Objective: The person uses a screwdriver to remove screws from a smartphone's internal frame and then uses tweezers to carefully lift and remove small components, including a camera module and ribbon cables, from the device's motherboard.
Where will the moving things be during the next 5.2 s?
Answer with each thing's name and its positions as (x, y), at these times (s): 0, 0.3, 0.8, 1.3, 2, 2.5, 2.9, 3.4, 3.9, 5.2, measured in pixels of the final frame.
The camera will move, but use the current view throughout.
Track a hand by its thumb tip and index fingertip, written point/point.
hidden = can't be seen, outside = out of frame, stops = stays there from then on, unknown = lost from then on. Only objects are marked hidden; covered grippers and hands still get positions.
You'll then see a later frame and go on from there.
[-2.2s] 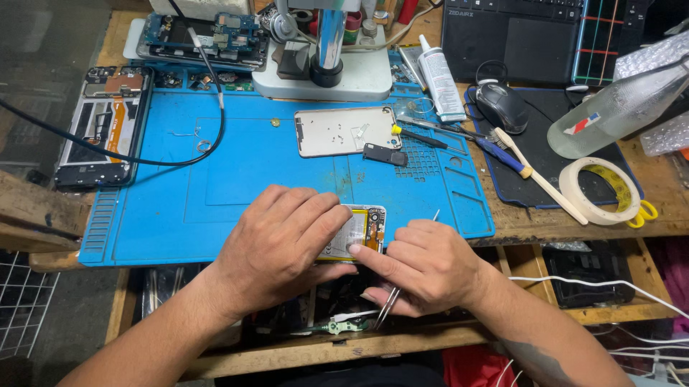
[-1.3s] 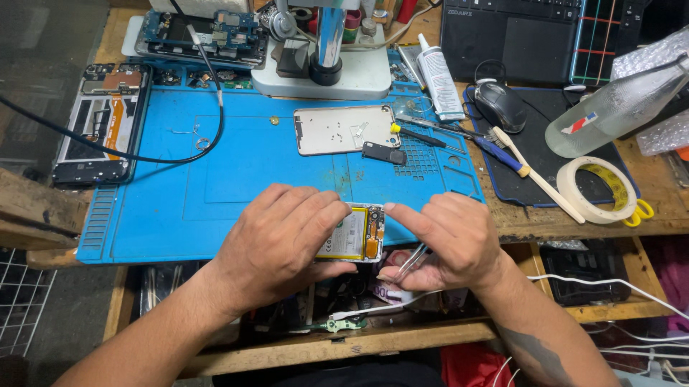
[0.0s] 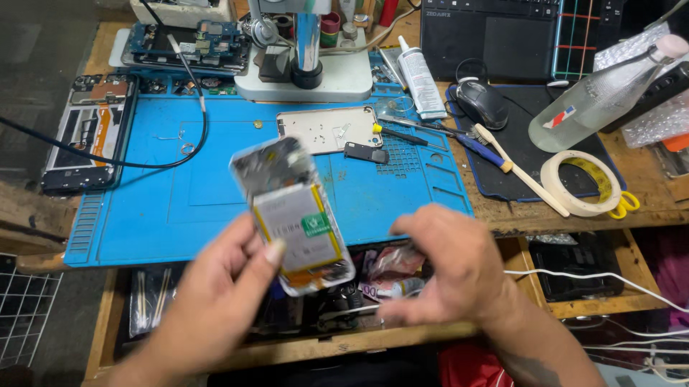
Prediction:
opened smartphone with yellow-edged battery: (293, 215) (308, 201) (315, 199) (312, 203) (306, 204) stops
curved metal tweezers: (406, 189) (416, 170) (414, 176) (408, 173) (396, 198) (395, 210) (386, 210) (386, 214) (388, 217) (427, 192)
left hand: (280, 251)/(301, 217) (279, 194)/(316, 173) (312, 210)/(311, 177) (313, 239)/(308, 159) (302, 239)/(292, 143) (303, 240)/(294, 149) (304, 239)/(295, 146) (304, 239)/(295, 147) (304, 239)/(292, 144) (304, 235)/(284, 132)
right hand: (374, 311)/(401, 232) (415, 181)/(421, 165) (412, 178)/(412, 162) (410, 181)/(408, 164) (397, 202)/(400, 188) (391, 214)/(398, 201) (384, 216)/(391, 205) (385, 219)/(392, 206) (388, 220)/(397, 208) (446, 125)/(450, 112)

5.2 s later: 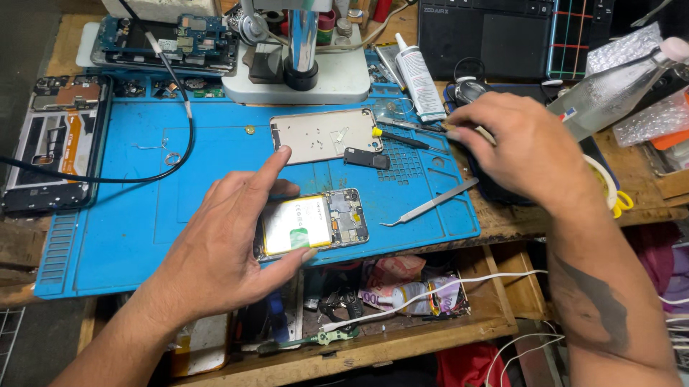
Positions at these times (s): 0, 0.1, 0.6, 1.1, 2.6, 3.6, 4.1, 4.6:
black screwdriver with yellow cap: (404, 140) (404, 140) (417, 98) (387, 136) (369, 165) (367, 162) (373, 160) (368, 154)
right hand: (450, 135)/(454, 120) (426, 144)/(430, 129) (418, 118)/(412, 85) (384, 152)/(409, 101) (360, 186)/(366, 153) (366, 178)/(362, 143) (366, 174)/(371, 142) (367, 175)/(369, 127)

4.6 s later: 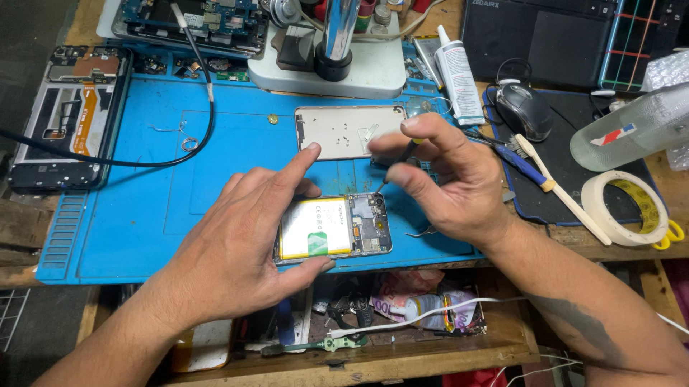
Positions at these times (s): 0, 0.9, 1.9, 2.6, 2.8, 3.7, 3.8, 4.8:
black screwdriver with yellow cap: (402, 159) (407, 155) (402, 163) (400, 161) (401, 164) (407, 163) (404, 166) (416, 158)
left hand: (322, 268)/(313, 145) (322, 268)/(313, 145) (322, 268)/(311, 144) (326, 263)/(309, 140) (323, 236)/(320, 148) (374, 206)/(370, 194) (374, 205)/(370, 194) (367, 198)/(365, 190)
right hand: (396, 180)/(406, 130) (398, 167)/(410, 129) (399, 160)/(408, 120) (404, 166)/(407, 125) (397, 171)/(404, 124) (401, 175)/(411, 127) (404, 174)/(410, 124) (423, 161)/(441, 113)

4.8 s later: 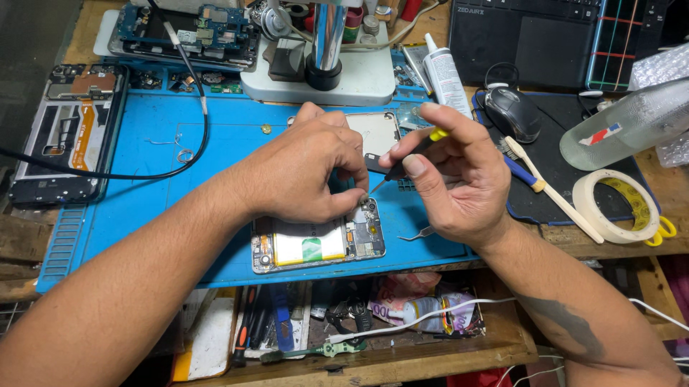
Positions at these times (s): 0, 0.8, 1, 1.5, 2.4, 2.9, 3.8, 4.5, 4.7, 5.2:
black screwdriver with yellow cap: (404, 162) (398, 168) (398, 168) (395, 171) (395, 178) (392, 173) (401, 167) (398, 174) (399, 172) (402, 168)
left hand: (359, 202)/(357, 195) (349, 198)/(355, 195) (350, 199)/(354, 196) (351, 200)/(357, 197) (351, 201)/(355, 198) (359, 227)/(354, 197) (379, 207)/(380, 195) (379, 208)/(372, 197) stops
right hand: (411, 164)/(425, 118) (404, 170)/(411, 122) (403, 171)/(408, 123) (403, 171)/(409, 125) (397, 175)/(405, 135) (399, 183)/(394, 146) (403, 175)/(407, 133) (398, 182)/(405, 142) (399, 182)/(404, 137) (408, 174)/(421, 126)

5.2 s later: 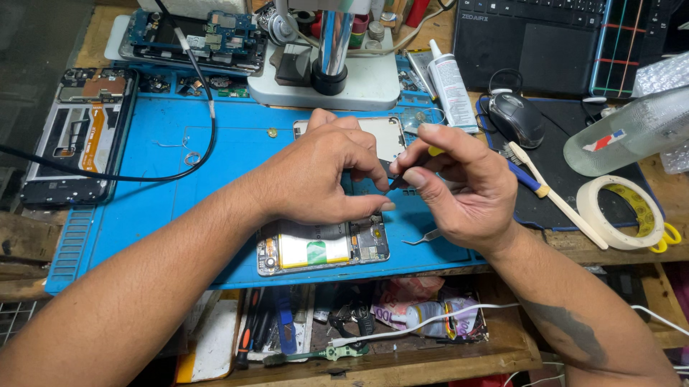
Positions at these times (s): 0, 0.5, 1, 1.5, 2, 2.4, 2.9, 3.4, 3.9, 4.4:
black screwdriver with yellow cap: (407, 172) (405, 175) (403, 176) (420, 164) (397, 163) (395, 163) (413, 191) (403, 199) (409, 201) (409, 207)
left hand: (382, 213)/(375, 195) (355, 171)/(353, 165) (355, 181)/(365, 173) (369, 205)/(365, 197) (342, 158)/(354, 148) (355, 190)/(356, 177) (349, 146)/(348, 131) (356, 159)/(357, 144) (359, 167)/(358, 151) (363, 171)/(357, 155)
right hand: (413, 178)/(426, 131) (411, 176)/(424, 132) (406, 177)/(417, 137) (428, 166)/(455, 130) (408, 163)/(418, 132) (408, 163)/(422, 132) (425, 189)/(434, 149) (415, 197)/(419, 162) (418, 195)/(424, 165) (412, 200)/(418, 174)

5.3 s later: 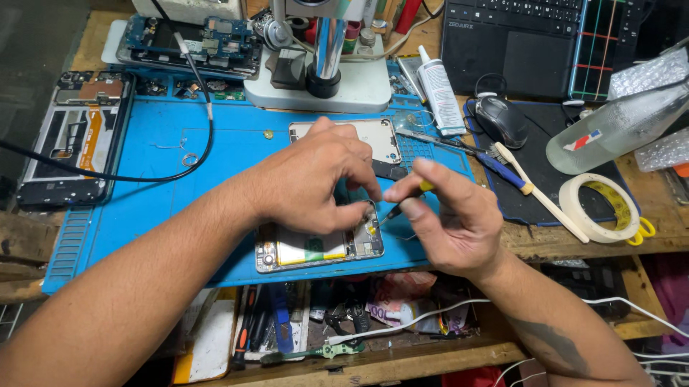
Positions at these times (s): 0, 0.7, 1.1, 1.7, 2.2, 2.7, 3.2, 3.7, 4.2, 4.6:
black screwdriver with yellow cap: (403, 204) (404, 207) (407, 207) (408, 203) (419, 204) (406, 220) (408, 220) (416, 223) (411, 226) (405, 224)
left hand: (362, 216)/(369, 205) (375, 244)/(375, 232) (377, 243)/(373, 233) (379, 243)/(373, 230) (353, 155)/(351, 149) (350, 160)/(358, 147) (356, 163)/(363, 154) (357, 166)/(364, 157) unknown
right hand: (406, 211)/(417, 169) (406, 212)/(418, 176) (402, 216)/(417, 178) (407, 215)/(427, 171) (425, 212)/(448, 167) (405, 221)/(423, 184) (400, 223)/(423, 186) (395, 237)/(424, 203) (401, 236)/(420, 213) (407, 229)/(419, 205)

